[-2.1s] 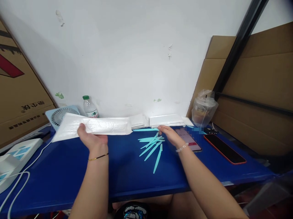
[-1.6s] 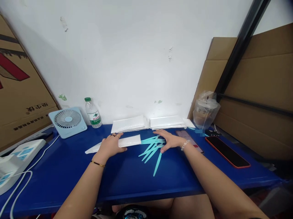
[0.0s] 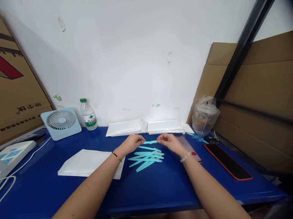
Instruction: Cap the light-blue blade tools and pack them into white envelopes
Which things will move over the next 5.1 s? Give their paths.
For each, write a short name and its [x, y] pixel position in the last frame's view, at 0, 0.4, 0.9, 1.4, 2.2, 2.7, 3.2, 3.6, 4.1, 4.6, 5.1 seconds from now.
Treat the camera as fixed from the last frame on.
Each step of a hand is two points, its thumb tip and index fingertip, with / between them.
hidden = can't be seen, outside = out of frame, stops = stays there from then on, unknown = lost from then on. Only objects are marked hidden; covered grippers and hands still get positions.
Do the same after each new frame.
left hand: [144, 141]/[146, 143] [141, 144]/[142, 144] [144, 147]/[144, 150] [144, 149]/[144, 145] [146, 146]/[146, 147] [145, 149]/[147, 147] [146, 147]/[147, 148] [146, 151]/[146, 148] [148, 150]/[148, 150] [147, 151]/[147, 149] [148, 151]/[147, 153]
right hand: [158, 141]/[158, 142] [158, 147]/[160, 147] [156, 146]/[157, 146] [160, 145]/[162, 145] [157, 143]/[159, 144] [159, 150]/[160, 149] [158, 146]/[159, 146] [159, 151]/[161, 149] [157, 148]/[160, 148] [155, 153]/[156, 153] [155, 150]/[157, 151]

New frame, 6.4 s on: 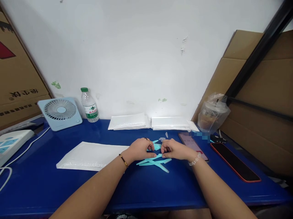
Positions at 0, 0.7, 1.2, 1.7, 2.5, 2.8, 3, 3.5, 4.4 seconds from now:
left hand: [156, 156]/[153, 152] [153, 151]/[153, 143] [153, 145]/[152, 147] [152, 153]/[152, 145] [150, 139]/[151, 138] [149, 138]/[150, 137] [149, 138]/[151, 137] [150, 138]/[152, 137] [147, 143]/[147, 143]
right hand: [162, 156]/[164, 154] [168, 163]/[167, 157] [165, 144]/[168, 145] [164, 170]/[164, 166] [168, 134]/[166, 133] [168, 132]/[167, 135] [166, 132]/[166, 135] [162, 135]/[161, 137] [167, 142]/[167, 144]

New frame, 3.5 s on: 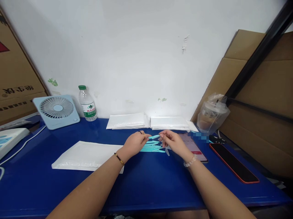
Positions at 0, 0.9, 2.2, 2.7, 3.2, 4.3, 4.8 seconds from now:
left hand: [149, 138]/[152, 137] [146, 143]/[146, 143] [148, 138]/[147, 141] [147, 144]/[146, 145] [147, 139]/[147, 142] [145, 142]/[144, 145] [147, 141]/[147, 144]
right hand: [162, 135]/[161, 137] [166, 142]/[166, 144] [162, 140]/[160, 139] [172, 145]/[172, 146] [164, 140]/[160, 139] [165, 142]/[163, 143] [162, 141]/[158, 142]

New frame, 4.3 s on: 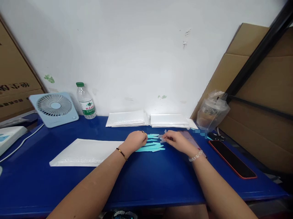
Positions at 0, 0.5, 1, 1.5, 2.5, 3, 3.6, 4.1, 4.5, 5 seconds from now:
left hand: [144, 139]/[144, 143] [147, 139]/[147, 142] [147, 144]/[147, 142] [147, 141]/[146, 143] [149, 141]/[149, 141] [150, 147]/[149, 146] [148, 140]/[146, 141] [147, 139]/[147, 141] [147, 139]/[147, 140] [151, 148]/[149, 145]
right hand: [164, 139]/[162, 140] [161, 139]/[158, 139] [165, 143]/[164, 143] [164, 139]/[162, 141] [165, 140]/[162, 141] [164, 139]/[163, 140] [166, 132]/[166, 134] [166, 134]/[166, 134] [163, 136]/[161, 136] [166, 137]/[166, 138]

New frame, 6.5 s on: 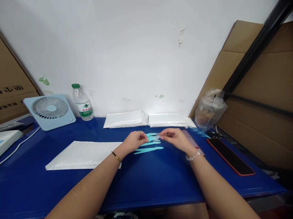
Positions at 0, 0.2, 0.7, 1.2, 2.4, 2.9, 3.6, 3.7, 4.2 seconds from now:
left hand: [150, 140]/[147, 142] [150, 141]/[148, 142] [150, 151]/[148, 149] [148, 140]/[146, 140] [148, 146]/[147, 146] [151, 154]/[151, 150] [149, 139]/[147, 140] [149, 139]/[147, 141] [145, 145]/[145, 140]
right hand: [161, 138]/[159, 136] [159, 138]/[157, 137] [161, 136]/[161, 136] [165, 133]/[163, 134] [165, 131]/[164, 132] [167, 129]/[166, 130] [163, 134]/[163, 134] [161, 136]/[161, 136] [153, 147]/[150, 135]

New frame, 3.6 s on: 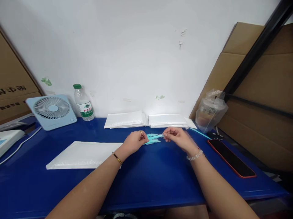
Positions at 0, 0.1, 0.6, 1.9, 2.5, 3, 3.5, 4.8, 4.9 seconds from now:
white padded envelope: [86, 155] [86, 155] [86, 155] [87, 159] [120, 140] [135, 146] hidden [141, 143] [140, 144]
bunch of light-blue blade tools: [152, 139] [152, 139] [150, 142] [197, 171] hidden hidden hidden hidden hidden
left hand: [149, 140]/[147, 141] [149, 140]/[147, 141] [146, 145]/[146, 141] [97, 177]/[112, 142] [114, 115]/[125, 116] [130, 128]/[139, 131] unknown
right hand: [164, 134]/[163, 135] [161, 136]/[161, 137] [153, 148]/[150, 136] [167, 141]/[164, 139] [155, 159]/[154, 147] [151, 176]/[145, 171] [153, 150]/[145, 156] [157, 149]/[158, 147] [158, 151]/[157, 150]

